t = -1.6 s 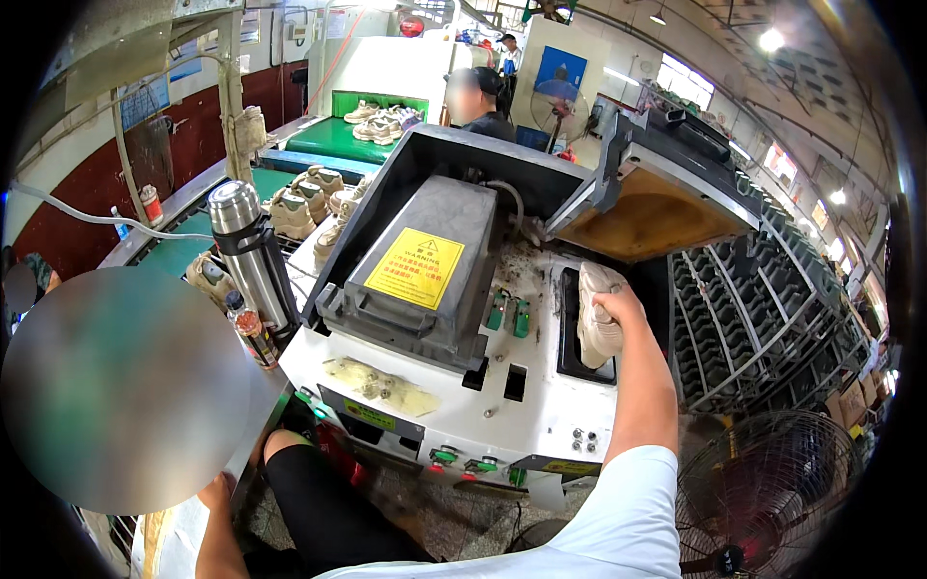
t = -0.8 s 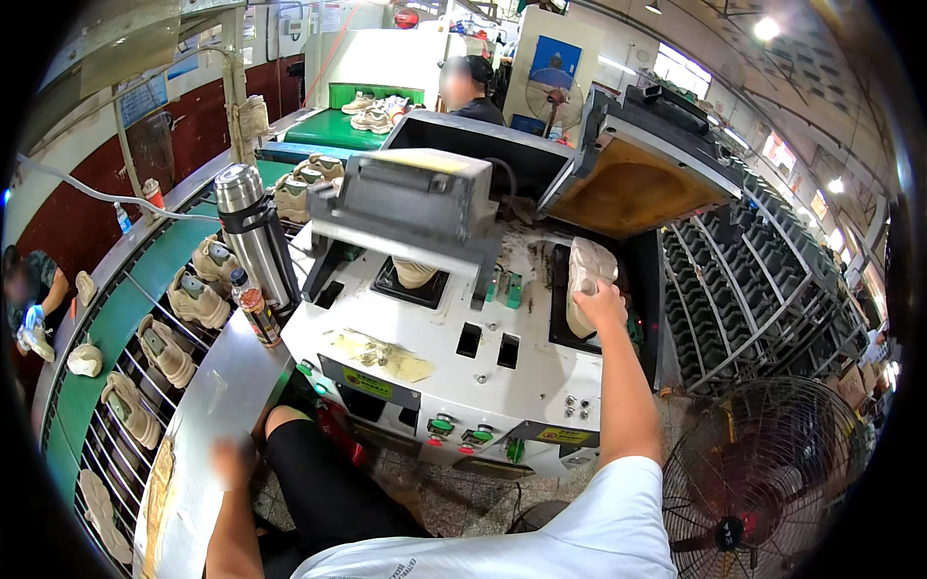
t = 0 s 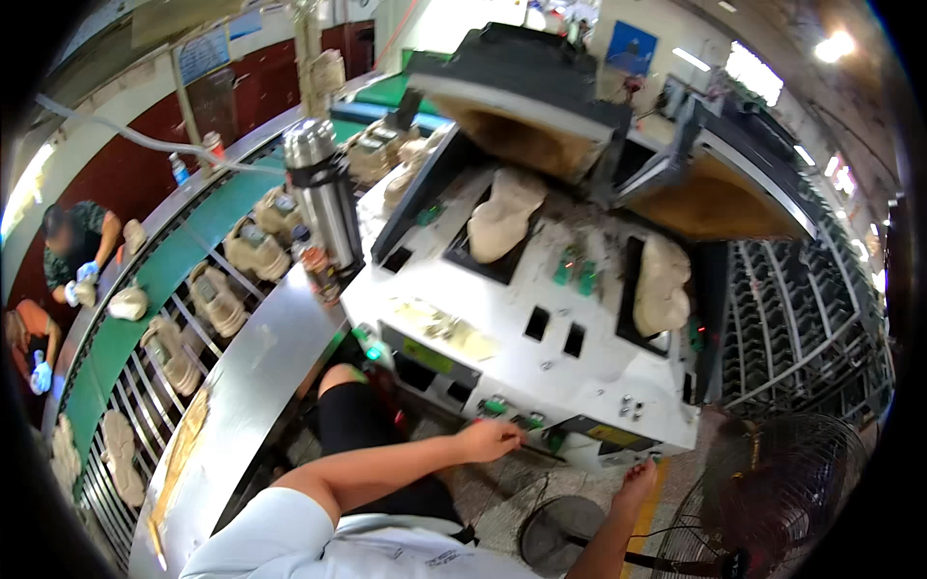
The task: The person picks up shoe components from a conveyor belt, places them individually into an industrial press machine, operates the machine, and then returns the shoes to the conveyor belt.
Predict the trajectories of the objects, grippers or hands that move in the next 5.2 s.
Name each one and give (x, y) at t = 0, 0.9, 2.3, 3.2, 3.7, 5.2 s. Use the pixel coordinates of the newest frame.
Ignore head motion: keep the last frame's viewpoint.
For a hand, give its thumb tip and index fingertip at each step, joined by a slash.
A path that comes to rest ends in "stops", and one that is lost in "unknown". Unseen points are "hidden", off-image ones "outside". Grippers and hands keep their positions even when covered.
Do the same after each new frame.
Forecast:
beige sneaker on a green last: (504, 214) (504, 214) (502, 192) (239, 352) (180, 417) (173, 348)
beige sneaker on a green last: hidden hidden (84, 359) (84, 359) (84, 359) (116, 354)
right hand: (653, 456)/(644, 464) (508, 236)/(517, 220) (489, 210)/(532, 200) (269, 357)/(271, 345) (299, 386)/(303, 372) (349, 356)/(352, 358)

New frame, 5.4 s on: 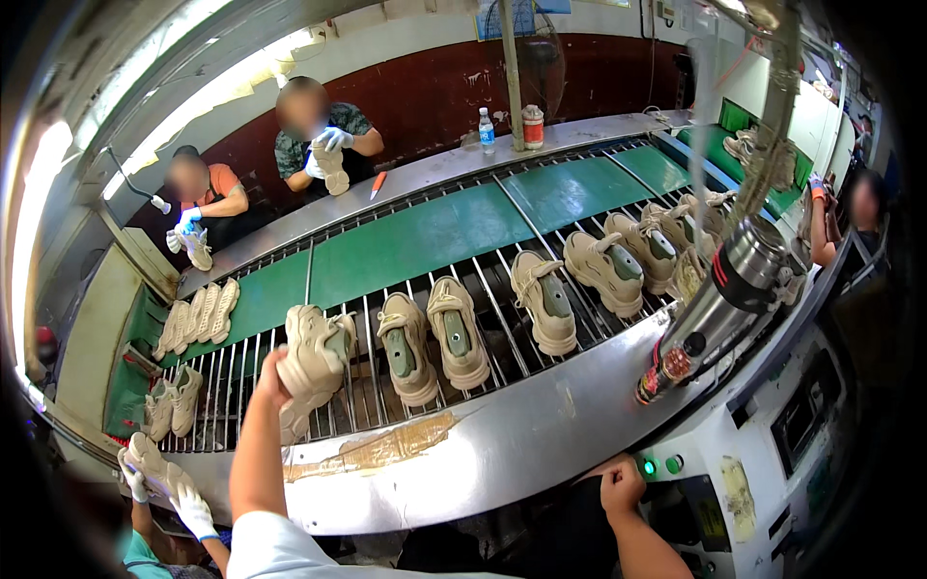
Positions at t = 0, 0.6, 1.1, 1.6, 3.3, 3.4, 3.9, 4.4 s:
beige sneaker on a green last: hidden hidden hidden hidden hidden hidden (754, 550) (356, 481)
beige sneaker on a green last: (314, 355) hidden (800, 495) (821, 403) hidden hidden hidden hidden
left hand: (285, 350)/(305, 350) (427, 543)/(502, 512) (504, 502)/(502, 511) (448, 506)/(440, 511) (446, 519)/(452, 515) (456, 520)/(463, 517) outside (358, 519)/(335, 503)
right hand: (614, 469)/(617, 476) (565, 523)/(560, 480) (796, 492)/(800, 466) (823, 384)/(846, 378) unknown

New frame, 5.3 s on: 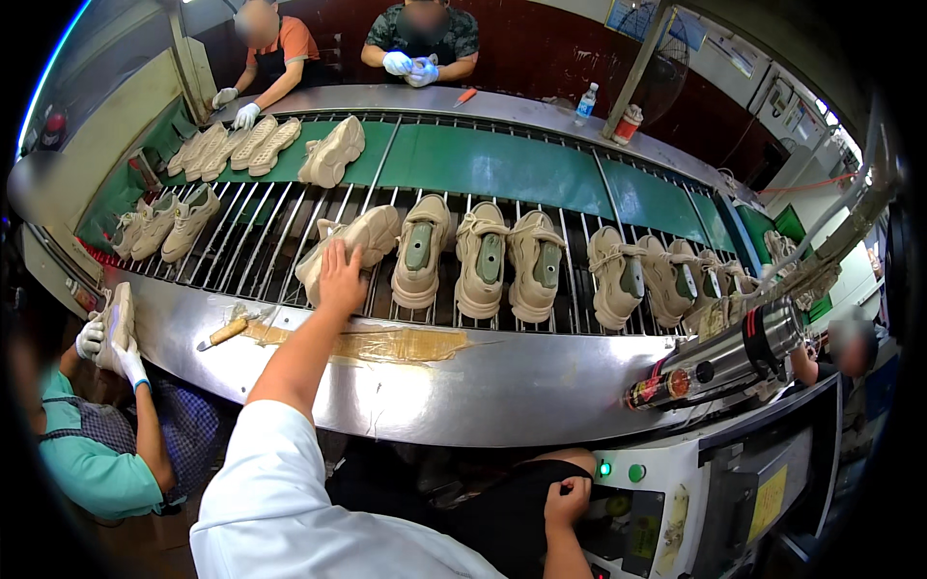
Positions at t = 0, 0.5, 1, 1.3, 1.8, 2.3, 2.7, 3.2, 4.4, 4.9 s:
beige sneaker on a green last: (349, 252) (339, 265) (399, 428) (632, 566) outside outside outside outside hidden hidden
left hand: (360, 276)/(359, 244) (351, 257)/(344, 247) (342, 412)/(403, 409) (562, 534)/(574, 531) (503, 428)/(502, 433) (473, 404)/(474, 413) (459, 404)/(461, 396) (568, 538)/(565, 533) unknown
right hand: (562, 483)/(565, 487) (559, 482)/(562, 486) (534, 489)/(539, 485) outside/(644, 529) unknown

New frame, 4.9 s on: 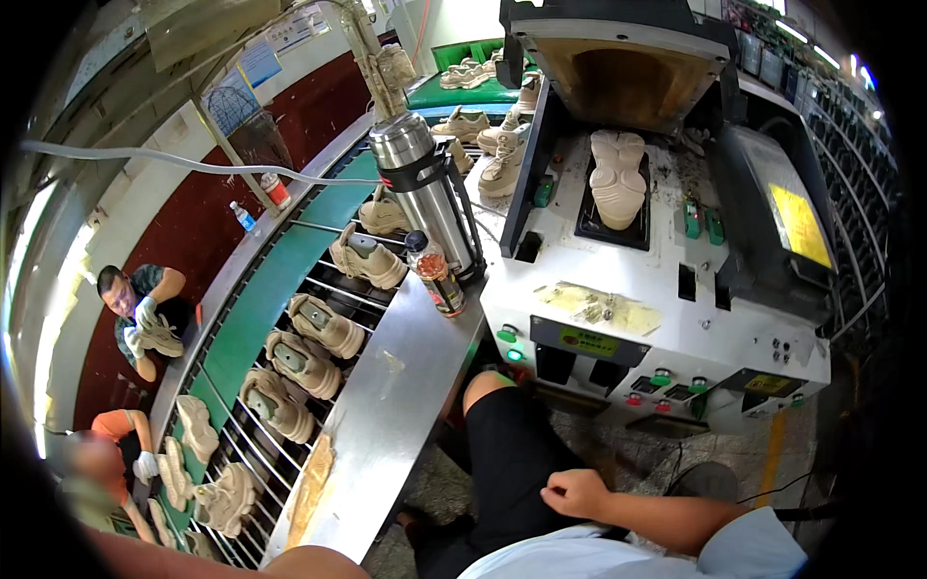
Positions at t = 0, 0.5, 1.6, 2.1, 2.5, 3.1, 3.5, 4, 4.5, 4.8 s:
beige sneaker on a green last: (617, 178) (617, 178) (622, 176) (644, 226) (370, 411) (285, 473) (258, 426) (270, 410) stops
beige sneaker on a green last: (223, 499) (223, 499) (223, 499) (223, 499) (223, 499) (223, 499) (223, 499) (223, 499) (214, 460) (148, 451)
right hand: (546, 495)/(558, 495) (548, 471)/(558, 472) (603, 173)/(644, 151) (602, 259)/(634, 236) (407, 471)/(392, 433) (483, 435)/(484, 430) (483, 429)/(489, 427) (482, 430)/(487, 430) (466, 439)/(470, 436) (362, 500)/(334, 434)

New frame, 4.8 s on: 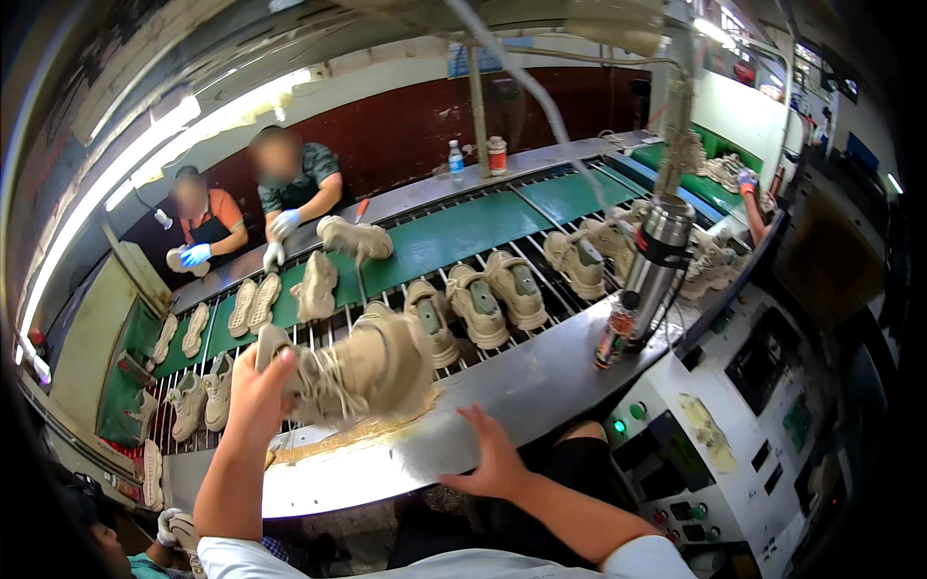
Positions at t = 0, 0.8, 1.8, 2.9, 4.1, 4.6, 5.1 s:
beige sneaker on a green last: hidden (834, 448) (834, 448) (838, 446) (334, 445) (339, 382) (339, 356)
beige sneaker on a green last: (352, 371) (770, 384) (772, 347) (743, 374) hidden hidden hidden
left hand: (294, 357)/(298, 361) (457, 443)/(463, 445) (467, 440)/(472, 439) (405, 459)/(412, 460) (352, 481)/(316, 461) (345, 393)/(317, 385) (369, 350)/(351, 326)
right hand: (448, 475)/(470, 412) (791, 384)/(805, 368) (766, 352)/(782, 352) (833, 450)/(851, 452) (505, 517)/(506, 500) (586, 479)/(589, 487) (553, 449)/(558, 452)

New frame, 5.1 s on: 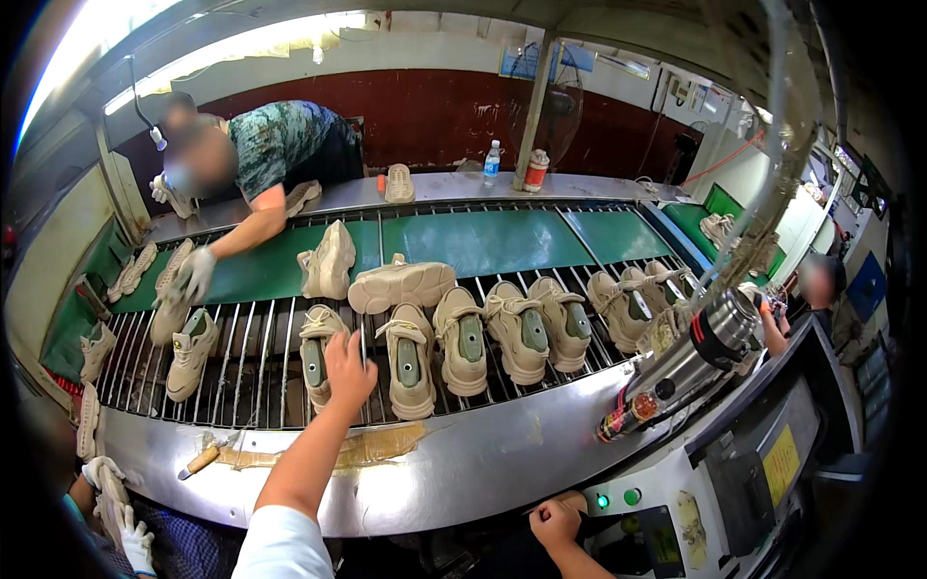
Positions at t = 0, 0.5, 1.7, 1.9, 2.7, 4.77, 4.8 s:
beige sneaker on a green last: (401, 285) (403, 286) (593, 549) outside hidden hidden hidden
left hand: (364, 361)/(352, 331) (381, 297)/(390, 275) (515, 567)/(565, 561) outside outside (356, 488)/(348, 483) (357, 489)/(349, 484)
right hand: (540, 511)/(545, 516) (554, 509)/(557, 512) outside/(579, 545) outside unknown

